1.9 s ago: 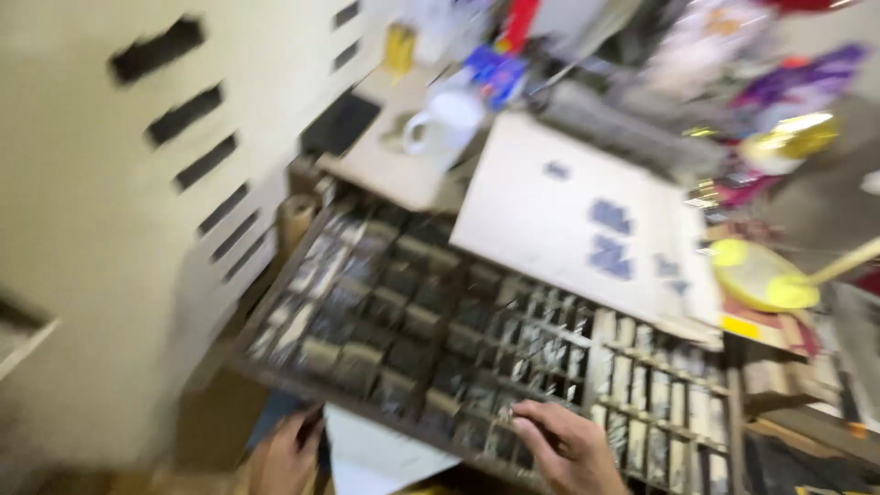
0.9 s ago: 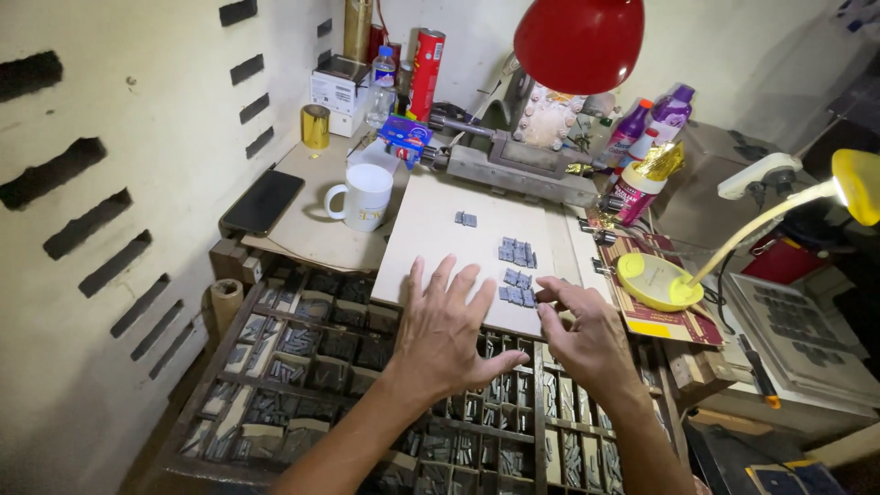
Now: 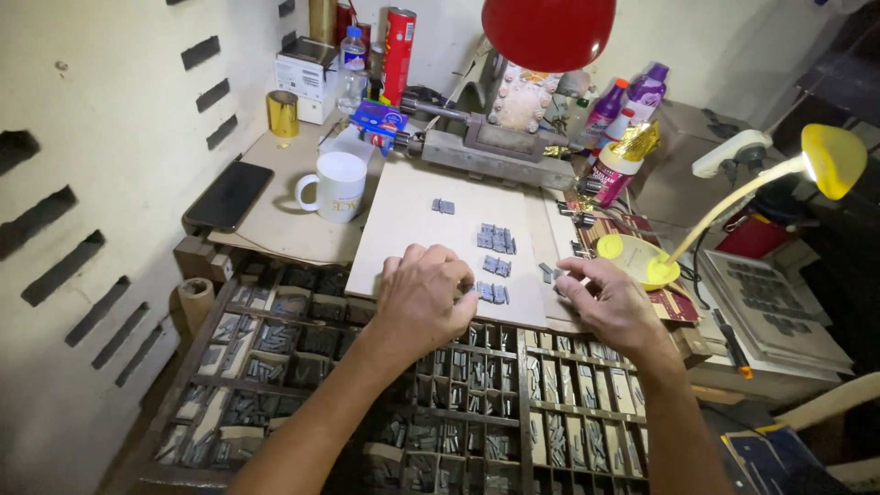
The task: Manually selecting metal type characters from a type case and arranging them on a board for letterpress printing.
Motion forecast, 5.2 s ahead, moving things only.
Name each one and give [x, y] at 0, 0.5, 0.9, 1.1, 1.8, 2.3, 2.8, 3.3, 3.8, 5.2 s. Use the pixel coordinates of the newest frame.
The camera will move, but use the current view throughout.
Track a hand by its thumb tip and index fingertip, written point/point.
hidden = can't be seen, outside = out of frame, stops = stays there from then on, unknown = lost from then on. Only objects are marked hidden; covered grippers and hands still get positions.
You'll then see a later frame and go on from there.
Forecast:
row of grey metal type: [492, 293] [487, 292] [491, 292] [492, 292] [498, 292] [502, 293] [499, 307] [481, 484] outside outside
left hand: [470, 296]/[466, 291] [464, 289]/[460, 290] [554, 281]/[555, 284] [498, 265]/[511, 259] [464, 304]/[481, 301] [466, 297]/[479, 298] [485, 323]/[492, 301] [480, 493]/[487, 474] outside/[489, 484] outside
right hand: [558, 281]/[556, 266] [498, 293]/[484, 277] [565, 281]/[559, 266] [575, 290]/[570, 279] [514, 299]/[510, 287] [495, 301]/[507, 280] [495, 323]/[509, 306] [477, 487]/[492, 485] outside/[486, 491] [630, 387]/[627, 386]

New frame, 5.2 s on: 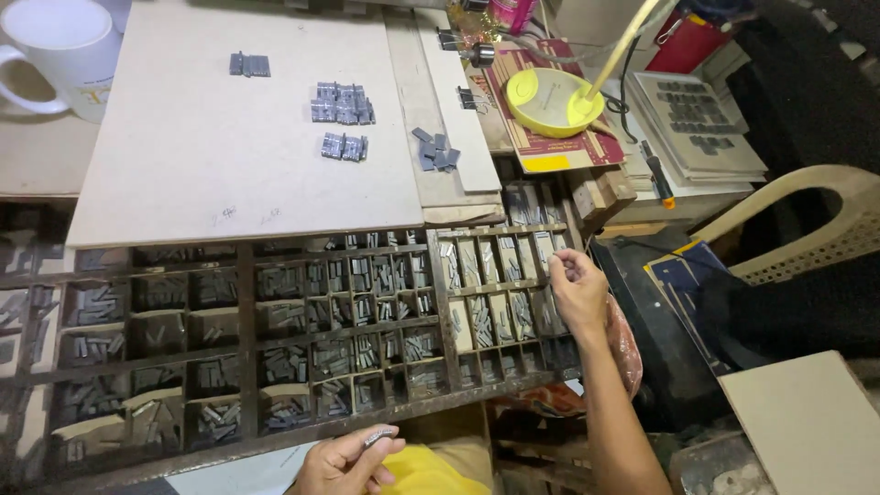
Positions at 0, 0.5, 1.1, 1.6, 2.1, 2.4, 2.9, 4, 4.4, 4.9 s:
row of grey metal type: [377, 437] [372, 442] [367, 441] [363, 421] [373, 423] [375, 424] [373, 424] [396, 405] [416, 408] [413, 412]
left hand: [388, 438]/[399, 432] [380, 445]/[390, 427] [373, 449]/[382, 426] [370, 429]/[377, 403] [377, 430]/[383, 402] [380, 432]/[387, 404] [383, 428]/[393, 415] [403, 411]/[413, 390] [423, 418]/[432, 393] [420, 422]/[427, 393]
right hand: [553, 259]/[551, 257] [480, 337]/[478, 319] [458, 389]/[475, 368] [414, 328]/[410, 311] [391, 429]/[382, 408] [392, 429]/[384, 410] [443, 374]/[442, 376] [540, 327]/[534, 317] [436, 411]/[431, 394] [427, 419]/[420, 398]

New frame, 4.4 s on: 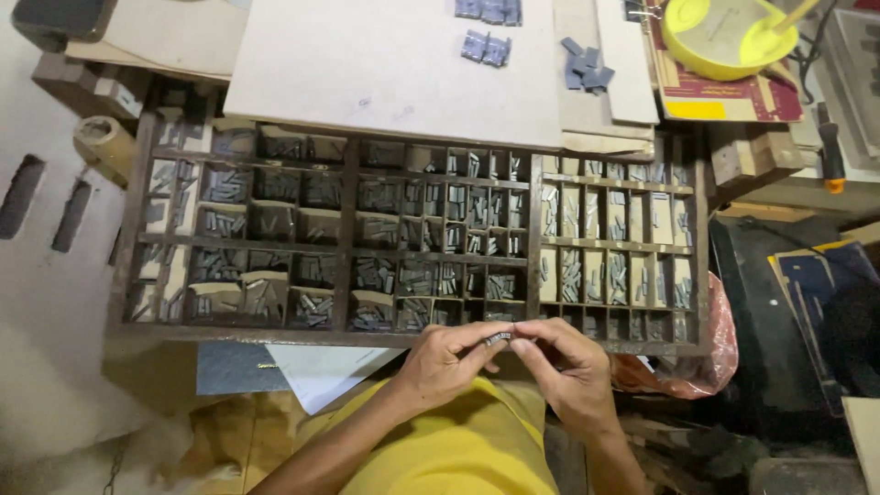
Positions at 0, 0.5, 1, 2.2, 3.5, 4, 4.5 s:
row of grey metal type: [498, 338] [494, 341] [478, 337] [483, 347] [469, 337] stops
single metal type piece: hidden hidden hidden hidden [605, 297] [600, 304] [589, 313]
left hand: [504, 349]/[515, 328] [500, 352]/[510, 327] [489, 347]/[500, 331] [487, 354]/[500, 329] [484, 343]/[494, 330] stops
right hand: [517, 346]/[515, 329] [507, 351]/[503, 330] [619, 302]/[612, 296] [495, 353]/[488, 337] [603, 310]/[644, 282] [600, 316]/[634, 285] [588, 326]/[620, 291]

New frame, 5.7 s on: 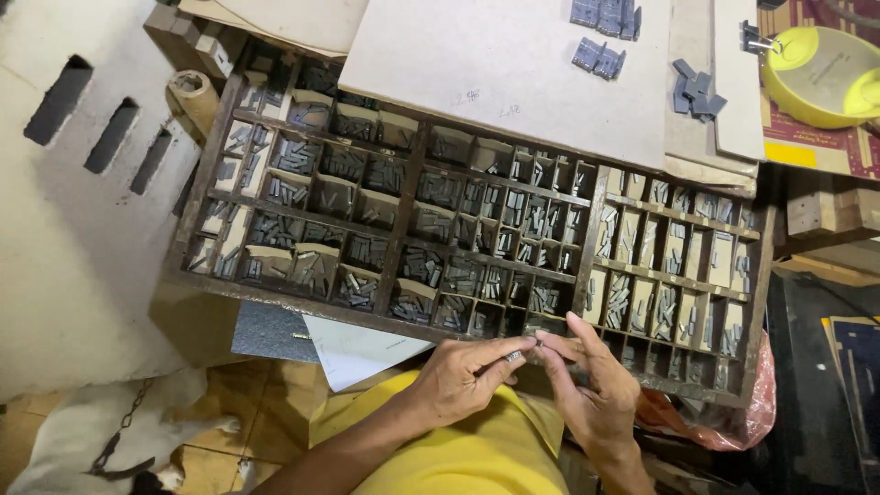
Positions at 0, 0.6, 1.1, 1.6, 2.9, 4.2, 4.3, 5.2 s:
row of grey metal type: [514, 356] [482, 367] [453, 353] [477, 358] [486, 359] [512, 348] [514, 347] [521, 351]
left hand: [515, 365]/[533, 340] [486, 371]/[503, 352] [458, 358]/[475, 332] [472, 363]/[489, 334] [497, 359]/[507, 341] [520, 351]/[540, 329] [521, 353]/[540, 328] [516, 361]/[532, 341]
right hand: [540, 354]/[575, 316] [507, 298]/[507, 295] [431, 234]/[427, 216] [486, 370]/[480, 344] [738, 269]/[734, 264] [608, 309]/[609, 296] [582, 331]/[578, 317] [534, 352]/[528, 348]

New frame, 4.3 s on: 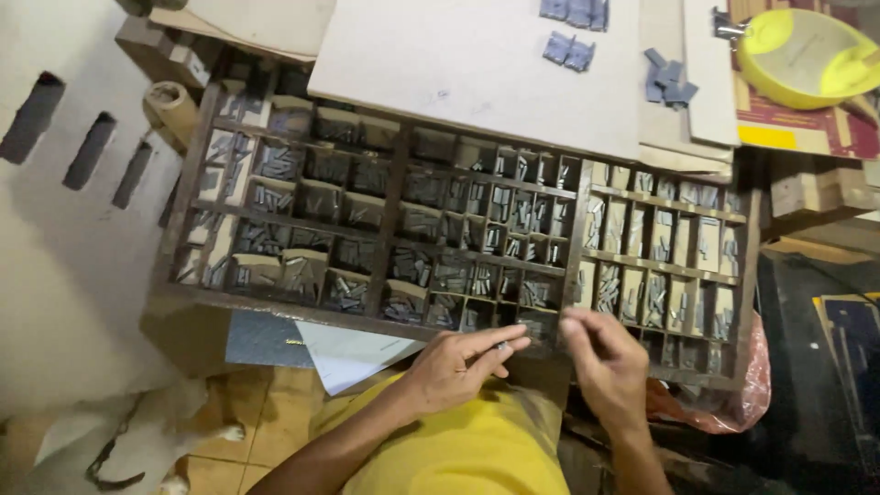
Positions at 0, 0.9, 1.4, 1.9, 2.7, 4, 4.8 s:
left hand: [508, 352]/[527, 326] [505, 360]/[520, 339] [502, 348]/[509, 330] [509, 352]/[518, 334] [510, 370]/[525, 343] [222, 199]/[220, 190] [310, 157]/[308, 124]
right hand: [570, 327]/[566, 313] [521, 350]/[516, 346] [746, 208]/[747, 196] [740, 350]/[732, 346] [519, 383]/[515, 362] [528, 328]/[522, 315] [593, 92]/[595, 35]

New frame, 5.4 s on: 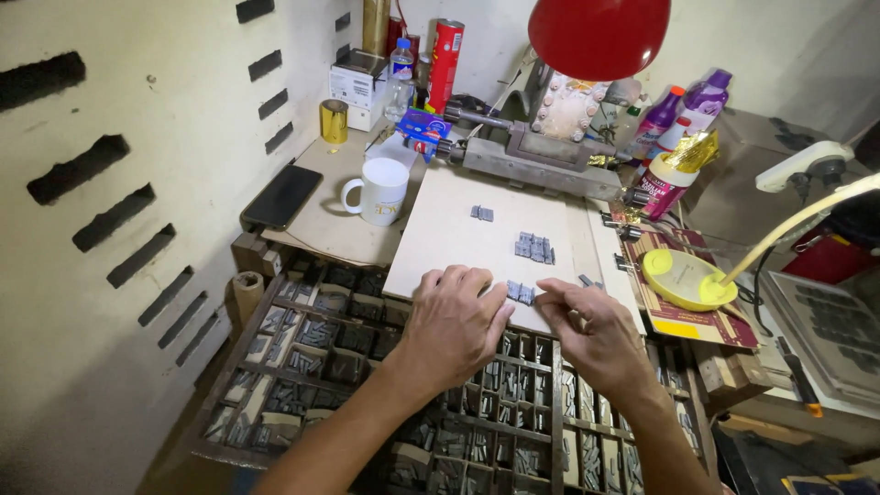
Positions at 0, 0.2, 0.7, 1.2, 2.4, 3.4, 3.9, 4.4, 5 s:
row of grey metal type: [520, 293] [518, 294] [517, 295] [513, 294] [506, 293] [512, 382] [492, 494] outside outside
left hand: [507, 307]/[497, 302] [510, 303]/[507, 285] [527, 295]/[527, 282] [500, 262]/[504, 258] [496, 303]/[499, 304] [485, 409]/[513, 378] outside/[498, 485] outside outside
right hand: [551, 312]/[539, 296] [539, 309]/[530, 293] [604, 308]/[594, 294] [574, 322]/[567, 311] [518, 302]/[510, 292] [514, 407]/[517, 396] outside/[499, 492] outside outside

